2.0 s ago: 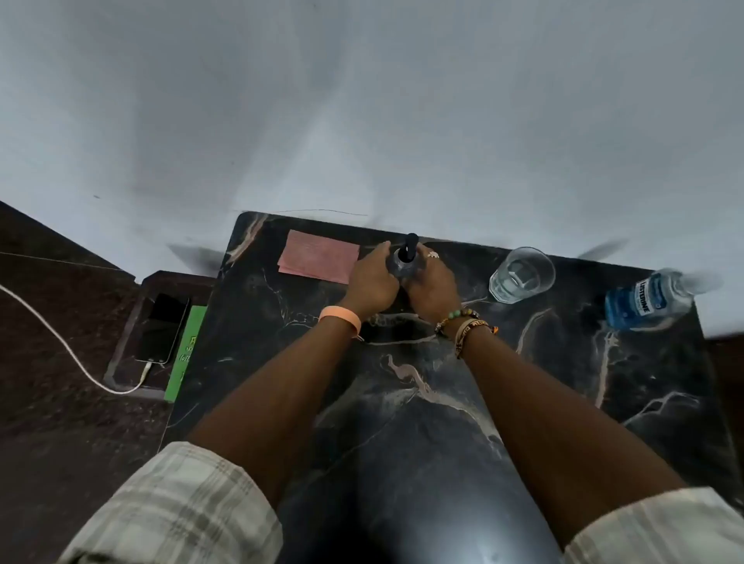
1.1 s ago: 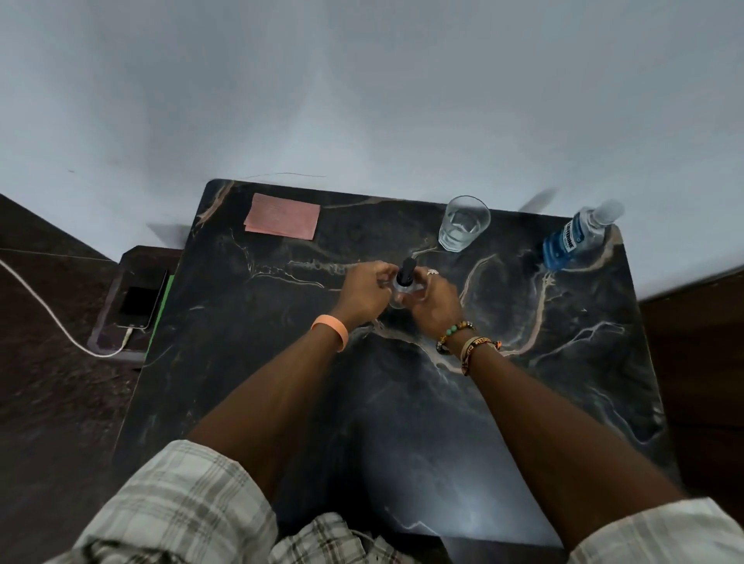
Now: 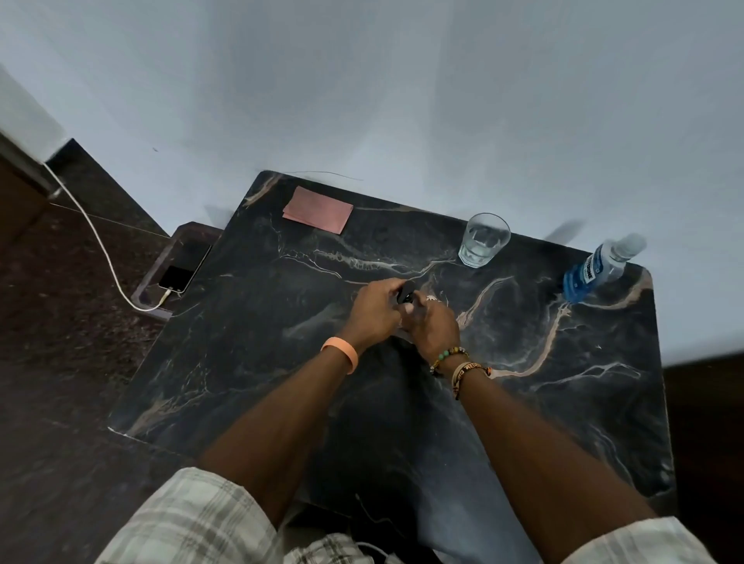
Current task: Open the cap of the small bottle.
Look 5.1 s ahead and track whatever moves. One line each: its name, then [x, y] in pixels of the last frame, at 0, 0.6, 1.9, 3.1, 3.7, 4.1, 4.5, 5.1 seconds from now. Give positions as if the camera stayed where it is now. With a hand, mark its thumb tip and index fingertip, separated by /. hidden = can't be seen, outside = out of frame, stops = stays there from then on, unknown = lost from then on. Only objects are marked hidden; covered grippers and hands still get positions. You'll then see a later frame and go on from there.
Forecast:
left hand: [408, 311]/[412, 290] [409, 308]/[410, 301] [409, 314]/[403, 299] [412, 313]/[412, 283] [413, 312]/[406, 289] [409, 312]/[402, 281] [410, 313]/[404, 296] [411, 311]/[405, 270]

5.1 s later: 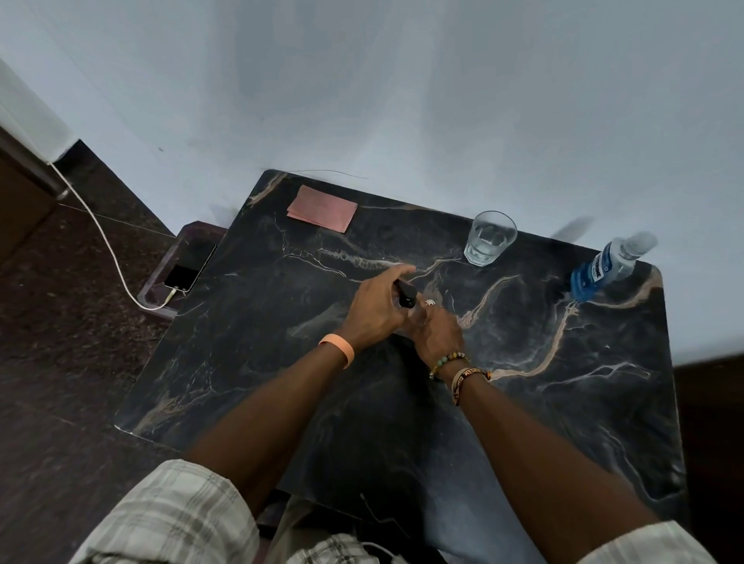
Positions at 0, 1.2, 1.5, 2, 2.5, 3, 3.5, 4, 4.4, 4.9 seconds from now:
black pump cap with white tube: [407, 294] [407, 297] [407, 297] [406, 296] [407, 293] [407, 288] [399, 261] [321, 249] [310, 310] [316, 321]
left hand: [416, 310]/[410, 268] [418, 310]/[418, 279] [419, 311]/[417, 282] [413, 306]/[409, 296] [415, 311]/[409, 299] [417, 304]/[411, 290] [414, 282]/[401, 262] [336, 262]/[320, 244] [313, 316]/[306, 302] [313, 327]/[309, 314]
right hand: [411, 309]/[412, 312] [412, 311]/[413, 321] [411, 310]/[414, 320] [406, 311]/[414, 318] [399, 315]/[408, 309] [395, 323]/[407, 305] [411, 281]/[409, 275] [343, 254]/[330, 244] [320, 316]/[304, 301] [322, 330]/[306, 311]

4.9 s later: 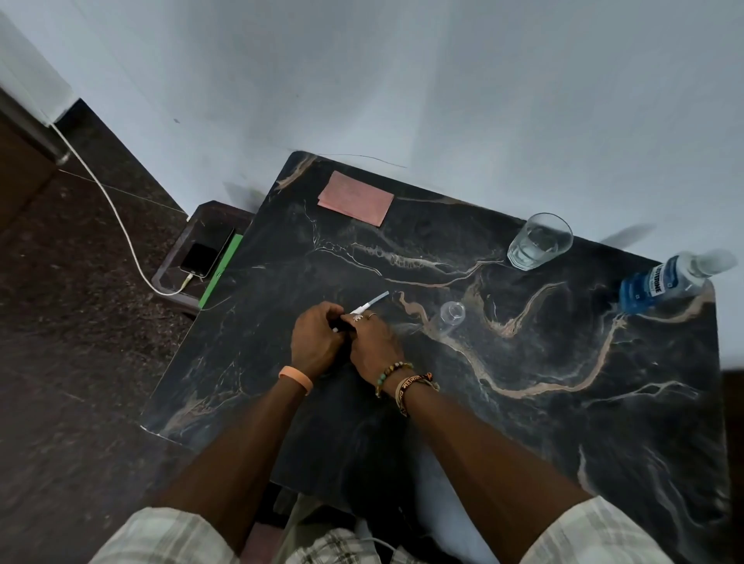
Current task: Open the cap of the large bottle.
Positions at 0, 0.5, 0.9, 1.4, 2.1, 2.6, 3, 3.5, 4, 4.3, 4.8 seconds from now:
black pump cap with white tube: [346, 320] [332, 305] stops
large blue mouthwash bottle: [659, 283] [659, 283] [659, 283] [659, 283] [677, 284] [667, 300] [587, 333] [575, 354] [582, 352] [594, 366] [577, 365]
translucent white bottle cap: [714, 263] [714, 263] [714, 263] [714, 263] [700, 261] [688, 276] [603, 311] [594, 333] [594, 334] [619, 347] [610, 339]
left hand: [348, 330]/[344, 315] [366, 338]/[339, 283] [443, 259]/[414, 225] [629, 245]/[625, 196] [642, 301]/[666, 281] [622, 320]/[651, 299] [550, 352]/[567, 327] [536, 368]/[558, 343] [575, 326]/[576, 306] [629, 349]/[627, 318] [622, 361]/[614, 332]
right hand: [360, 336]/[343, 313] [387, 313]/[372, 299] [481, 281]/[473, 260] [742, 261]/outside [662, 283]/[681, 276] [651, 304]/[670, 296] [574, 343]/[589, 329] [560, 356]/[586, 342] [560, 352]/[616, 340] [576, 351]/[587, 357] [574, 351]/[584, 344]

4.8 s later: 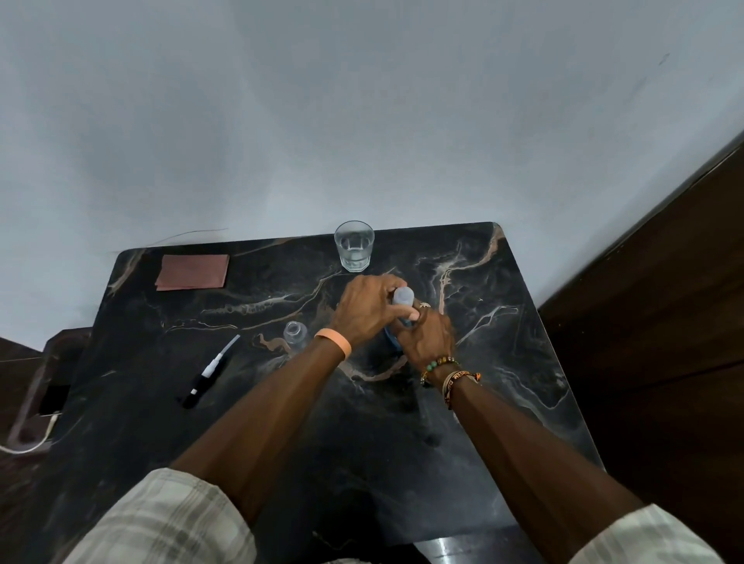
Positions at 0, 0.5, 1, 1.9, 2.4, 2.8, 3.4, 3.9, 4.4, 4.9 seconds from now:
left hand: [415, 310]/[406, 291] [412, 314]/[416, 278] [409, 311]/[412, 287] [409, 310]/[412, 285] [408, 316]/[417, 278] [406, 308]/[414, 285] [407, 307]/[414, 285] [411, 315]/[414, 282] [404, 308]/[409, 283] [407, 318]/[412, 276]

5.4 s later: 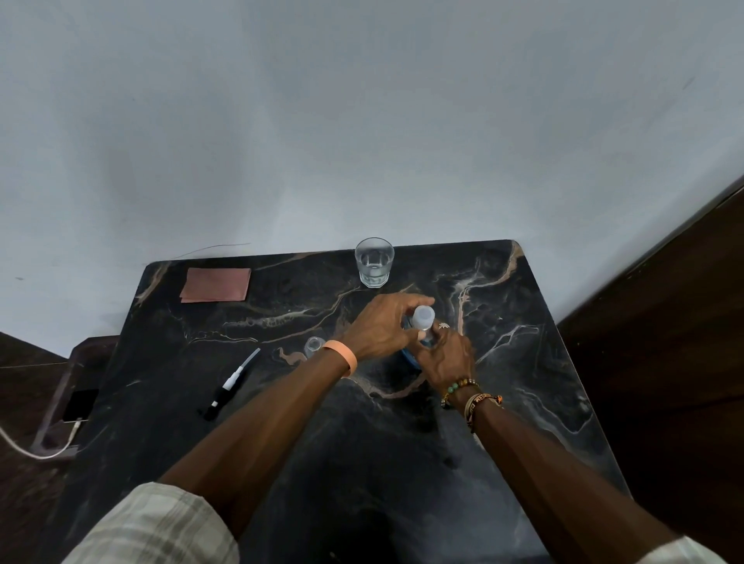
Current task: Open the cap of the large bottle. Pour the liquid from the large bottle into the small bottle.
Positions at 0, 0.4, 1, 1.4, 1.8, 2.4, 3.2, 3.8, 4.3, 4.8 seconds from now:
translucent white bottle cap: [423, 316] [422, 314] [419, 310] [459, 308] [497, 397] [487, 425] [483, 427] stops
left hand: [423, 332]/[430, 297] [428, 328]/[424, 307] [428, 321]/[422, 295] [465, 322]/[461, 292] [493, 403]/[503, 395] [482, 428]/[486, 422] [330, 366]/[297, 336] [333, 373]/[301, 337] [324, 368]/[306, 342] [326, 349]/[313, 333]
right hand: [404, 334]/[417, 334] [402, 359]/[427, 312] [420, 339]/[430, 299] [452, 326]/[467, 288] [497, 408]/[496, 382] [485, 432]/[481, 411] [410, 377]/[450, 331] [389, 390]/[414, 383] [342, 381]/[354, 353] [320, 345]/[316, 331]

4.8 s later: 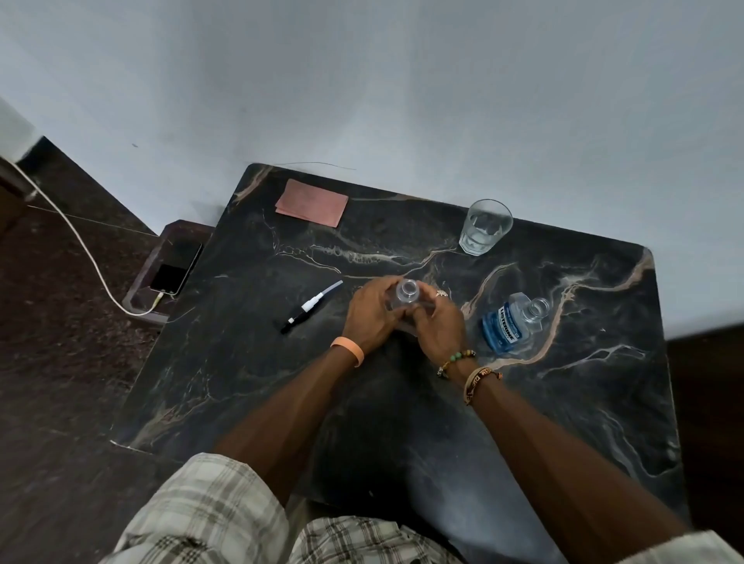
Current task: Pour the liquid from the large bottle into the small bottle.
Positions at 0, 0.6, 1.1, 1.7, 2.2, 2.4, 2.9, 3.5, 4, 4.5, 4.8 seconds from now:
small clear bottle: [405, 301] [458, 227] [460, 304] [465, 328] [454, 271] [466, 212] [490, 118] [515, 102] [516, 102] [521, 98] [523, 96]
large blue mouthwash bottle: [513, 324] [513, 324] [513, 324] [515, 325] [529, 289] [550, 234] [598, 88] [612, 59] [616, 50] [626, 43] [629, 41]
left hand: [417, 305]/[407, 284] [470, 244]/[452, 210] [471, 321]/[465, 292] [473, 346]/[466, 319] [465, 290]/[455, 262] [480, 233]/[454, 190] [510, 136]/[473, 99] [532, 124]/[500, 84] [530, 122]/[500, 80] [535, 121]/[504, 76] [539, 119]/[508, 75]
right hand: [414, 299]/[412, 283] [560, 214]/[569, 186] [572, 336]/[586, 310] [493, 354]/[529, 327] [514, 300]/[523, 294] [537, 238]/[551, 225] [588, 109]/[631, 51] [619, 79]/[652, 13] [638, 75]/[669, 5] [650, 61]/outside [656, 66]/outside

